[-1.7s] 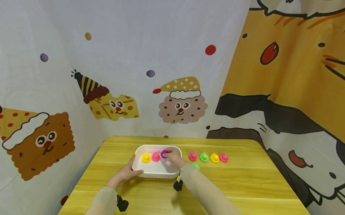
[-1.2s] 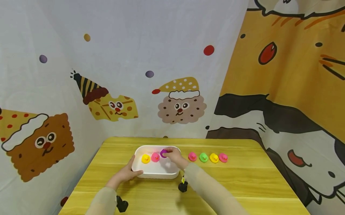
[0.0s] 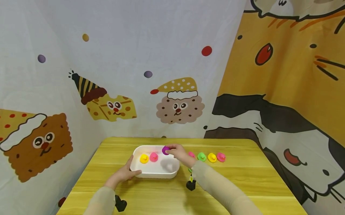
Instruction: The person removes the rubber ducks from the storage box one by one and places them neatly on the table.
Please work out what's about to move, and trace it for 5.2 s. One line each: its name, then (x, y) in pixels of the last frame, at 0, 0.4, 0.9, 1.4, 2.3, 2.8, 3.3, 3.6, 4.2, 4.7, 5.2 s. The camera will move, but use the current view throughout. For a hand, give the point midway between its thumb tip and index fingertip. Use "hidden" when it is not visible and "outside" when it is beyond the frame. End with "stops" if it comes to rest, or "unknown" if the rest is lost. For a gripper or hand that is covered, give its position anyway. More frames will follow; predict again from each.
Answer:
purple rubber duck: (166, 150) (169, 150) (176, 151) (181, 150) (196, 155) (205, 159) (207, 163) (207, 166) (207, 169) stops
right hand: (166, 150) (169, 150) (176, 149) (182, 150) (197, 154) (206, 158) (208, 162) (208, 165) (208, 168) stops

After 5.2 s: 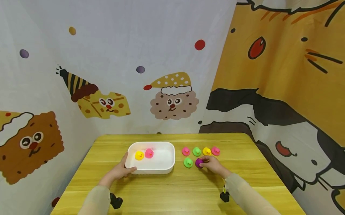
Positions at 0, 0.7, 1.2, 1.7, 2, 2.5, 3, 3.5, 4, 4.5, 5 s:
right hand: (201, 163) (197, 157) (187, 151) (171, 143) (163, 141) (160, 143) (157, 147) (151, 150) (149, 152) stops

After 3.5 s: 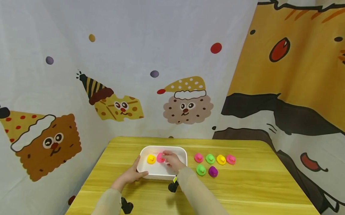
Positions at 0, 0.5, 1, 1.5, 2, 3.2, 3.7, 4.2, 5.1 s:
pink rubber duck: (161, 158) (160, 158) (160, 159) (160, 159) (162, 160) (168, 158) (172, 158) (181, 156) (197, 152)
right hand: (163, 154) (161, 156) (161, 158) (161, 159) (163, 159) (168, 157) (172, 158) (182, 155) (198, 151)

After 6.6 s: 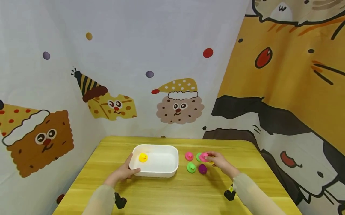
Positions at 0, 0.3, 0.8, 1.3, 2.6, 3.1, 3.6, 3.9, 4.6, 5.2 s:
pink rubber duck: (204, 158) (206, 159) (211, 163) (214, 166) (214, 169) stops
right hand: (206, 156) (208, 158) (212, 162) (216, 165) (216, 161) (199, 149) (177, 147) (167, 148) (151, 151) (145, 155)

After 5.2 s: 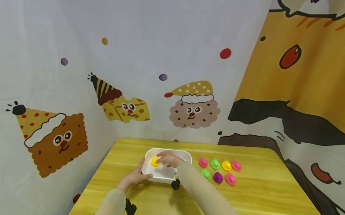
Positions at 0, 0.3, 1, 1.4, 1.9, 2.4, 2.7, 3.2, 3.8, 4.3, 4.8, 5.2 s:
yellow rubber duck: (155, 162) (155, 162) (155, 165) (156, 166) (159, 165) (162, 164) (164, 164) (166, 164) (170, 161) (173, 160) (181, 157) (190, 155)
right hand: (157, 159) (156, 161) (155, 165) (156, 165) (159, 164) (162, 164) (164, 164) (166, 163) (169, 159) (173, 158) (182, 155) (191, 153)

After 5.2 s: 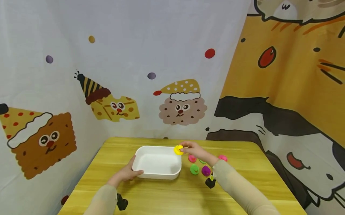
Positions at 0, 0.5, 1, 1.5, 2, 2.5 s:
yellow rubber duck: (179, 150) (193, 148) (207, 152) (217, 153) (224, 159) (228, 166)
right hand: (180, 148) (195, 146) (209, 150) (219, 152) (226, 157) (231, 164)

